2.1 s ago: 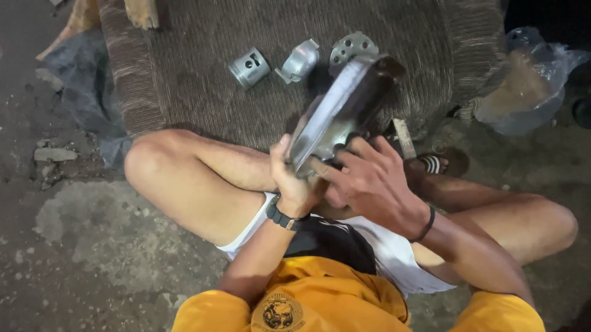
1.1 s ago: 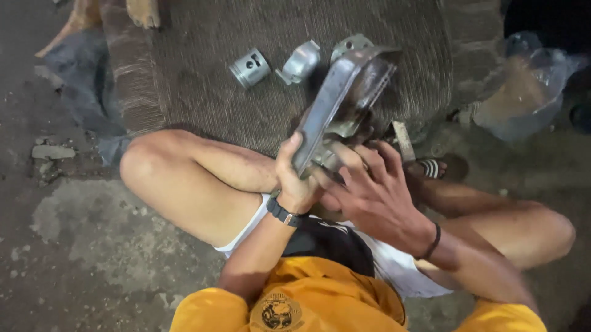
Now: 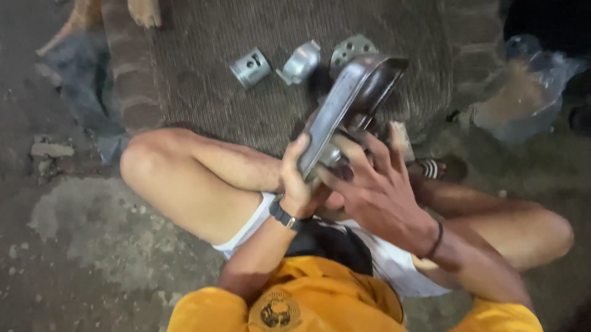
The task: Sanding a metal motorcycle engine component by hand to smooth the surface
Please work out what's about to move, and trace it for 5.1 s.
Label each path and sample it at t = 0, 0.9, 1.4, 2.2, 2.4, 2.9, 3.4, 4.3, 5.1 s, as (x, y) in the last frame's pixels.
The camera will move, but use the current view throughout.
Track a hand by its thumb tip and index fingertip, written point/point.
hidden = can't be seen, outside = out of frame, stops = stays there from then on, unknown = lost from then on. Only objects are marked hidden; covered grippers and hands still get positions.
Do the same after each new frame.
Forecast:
oblong silver metal engine cover: (349, 111) (344, 112) (353, 115) (345, 114) (348, 116) (337, 110) (347, 116) (351, 121) (367, 82)
left hand: (300, 138)/(326, 128) (298, 140)/(321, 114) (304, 143)/(327, 113) (297, 147)/(310, 120) (296, 149)/(317, 120) (287, 143)/(309, 134) (320, 143)/(334, 103) (365, 165)/(331, 111) (292, 97)/(338, 92)
right hand: (325, 192)/(319, 168) (333, 193)/(321, 164) (339, 196)/(324, 167) (358, 177)/(342, 163) (334, 181)/(323, 155) (343, 162)/(323, 145) (330, 173)/(336, 162) (395, 107)/(391, 102) (417, 89)/(414, 88)

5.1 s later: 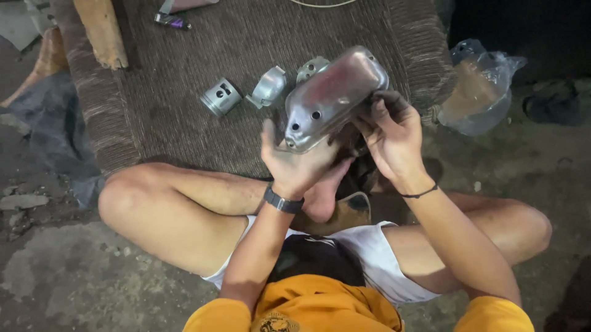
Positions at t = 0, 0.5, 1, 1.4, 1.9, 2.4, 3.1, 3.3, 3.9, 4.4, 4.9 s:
oblong silver metal engine cover: (334, 98) (327, 114) (308, 155) (304, 171) (311, 178) (314, 181) (309, 180) (312, 179) (312, 168) (316, 173) (316, 178)
left hand: (264, 120)/(308, 111) (290, 120)/(318, 116) (270, 148)/(307, 142) (257, 168)/(293, 168) (262, 179)/(297, 179) (275, 179)/(299, 180) (271, 185)/(313, 171) (270, 188)/(297, 186) (328, 212)/(320, 216) (324, 220)/(332, 195) (326, 222)/(333, 201)
right hand: (382, 99)/(379, 98) (389, 82)/(385, 79) (336, 180)/(327, 144) (327, 243)/(309, 200) (331, 244)/(306, 201) (336, 232)/(312, 205) (327, 205)/(317, 157) (319, 214)/(316, 194) (344, 207)/(326, 151) (344, 190)/(336, 141) (346, 190)/(331, 146)

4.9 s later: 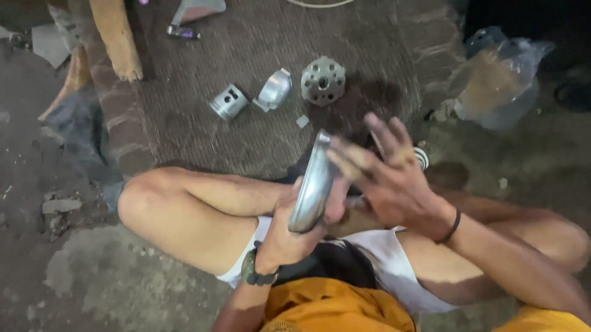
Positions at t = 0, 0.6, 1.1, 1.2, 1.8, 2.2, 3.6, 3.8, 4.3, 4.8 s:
oblong silver metal engine cover: (313, 182) (316, 184) (316, 185) (319, 187) (323, 182) (315, 181) (302, 174) (302, 177) stops
left hand: (323, 225)/(330, 204) (318, 228)/(332, 215) (328, 223)/(319, 223) (331, 228)/(324, 225) (326, 230)/(322, 229) (284, 187)/(299, 191) (259, 177)/(281, 169) (258, 175)/(279, 171) (256, 173)/(283, 170) (254, 170)/(293, 160)
right hand: (342, 194)/(327, 150) (339, 203)/(330, 197) (348, 213)/(341, 200) (340, 200)/(340, 179) (335, 238)/(318, 208) (333, 209)/(323, 160) (334, 247)/(311, 203) (333, 224)/(337, 201) (334, 223)/(330, 206) (330, 222)/(327, 205)

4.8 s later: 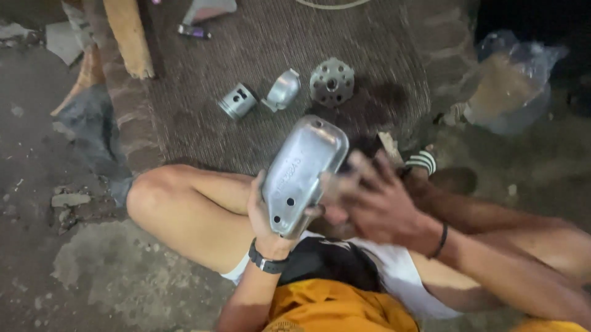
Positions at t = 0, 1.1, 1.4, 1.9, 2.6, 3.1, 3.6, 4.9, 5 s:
oblong silver metal engine cover: (304, 175) (306, 172) (307, 170) (313, 173) (316, 166) (317, 169) (318, 170) (317, 173) (316, 175)
left hand: (256, 166)/(295, 156) (264, 171)/(293, 166) (270, 183)/(297, 164) (276, 190)/(299, 176) (316, 219)/(312, 186) (313, 227)/(321, 198) (315, 226)/(324, 200) (315, 222)/(322, 202) (317, 221)/(318, 208)
right hand: (332, 218)/(329, 201) (337, 210)/(329, 184) (343, 194)/(326, 148) (330, 209)/(322, 152) (338, 231)/(312, 197) (332, 252)/(307, 205) (331, 251)/(310, 206) (329, 246)/(311, 204) (332, 190)/(323, 154)

